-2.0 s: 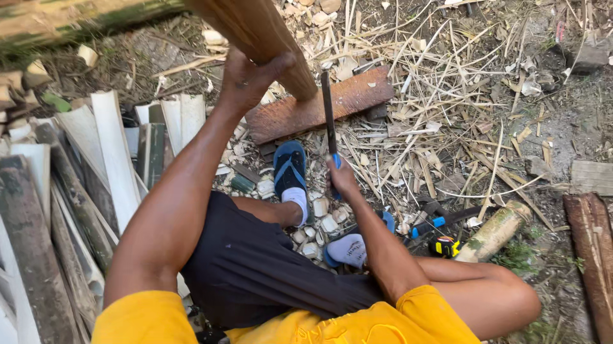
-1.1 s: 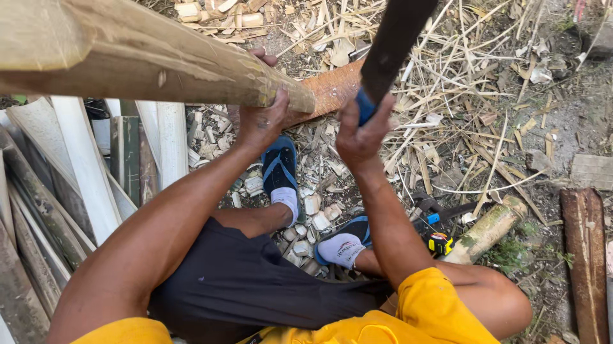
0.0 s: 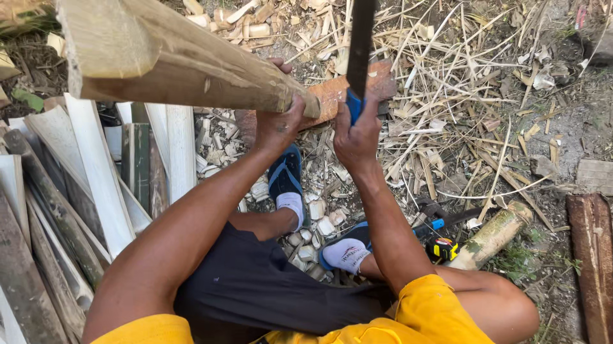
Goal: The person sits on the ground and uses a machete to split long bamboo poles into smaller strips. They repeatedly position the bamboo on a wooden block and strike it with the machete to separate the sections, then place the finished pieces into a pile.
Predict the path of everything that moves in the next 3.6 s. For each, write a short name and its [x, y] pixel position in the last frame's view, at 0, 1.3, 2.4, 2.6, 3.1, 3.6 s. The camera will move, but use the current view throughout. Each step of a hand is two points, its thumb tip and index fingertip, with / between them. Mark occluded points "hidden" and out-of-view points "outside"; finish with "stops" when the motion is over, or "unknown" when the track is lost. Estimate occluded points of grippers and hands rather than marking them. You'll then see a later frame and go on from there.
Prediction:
machete with blue handle: [360, 53] [314, 91] [244, 132] [237, 149] [255, 130] [292, 148]
tan split bamboo strip: [187, 62] [215, 49] outside hidden hidden hidden
split bamboo strip with white inner face: [100, 172] [100, 172] [100, 172] [100, 172] [106, 174] [151, 91]
left hand: [299, 95]/[278, 61] [226, 62]/[208, 35] [43, 129]/[28, 139] [158, 188]/[133, 180] [143, 212]/[121, 200] [163, 127]/[157, 116]
right hand: [341, 107]/[348, 102] [328, 153]/[335, 148] [299, 184]/[297, 169] [301, 197]/[297, 179] [311, 190]/[313, 178] [317, 190]/[319, 185]

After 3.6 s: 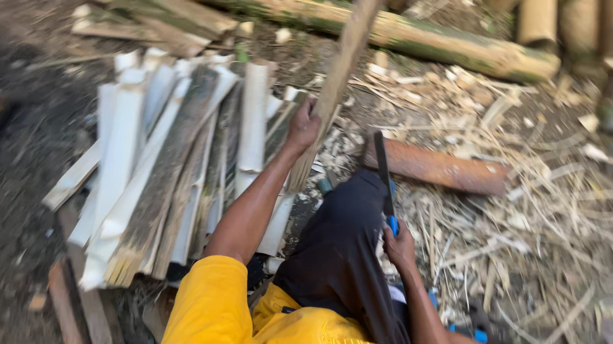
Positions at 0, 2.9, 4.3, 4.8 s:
machete with blue handle: [385, 182] [473, 156] [446, 161] [443, 166]
split bamboo strip with white inner face: [333, 86] [497, 131] hidden hidden
left hand: [318, 112]/[318, 103] [541, 74]/[512, 65] unknown
right hand: [386, 226]/[388, 224] [461, 192]/[475, 184] [439, 186]/[447, 187] [436, 188]/[448, 188]

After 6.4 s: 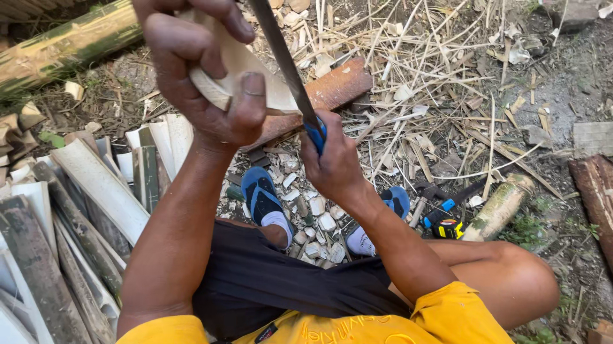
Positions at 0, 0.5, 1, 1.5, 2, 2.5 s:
machete with blue handle: [287, 67] [271, 62] [280, 68] [280, 66] [304, 104] [361, 134]
split bamboo strip with white inner face: [239, 69] [230, 57] [224, 49] [221, 51] [224, 61] [219, 70]
left hand: [255, 65]/[220, 58] [251, 51]/[208, 47] [229, 42]/[191, 32] [225, 46]/[183, 39] [212, 35]/[175, 28] [164, 37]/[157, 26]
right hand: [299, 132]/[309, 112] [299, 128]/[308, 117] [306, 131]/[314, 122] [307, 128]/[314, 120] [319, 151]/[325, 147] [342, 179]/[350, 178]

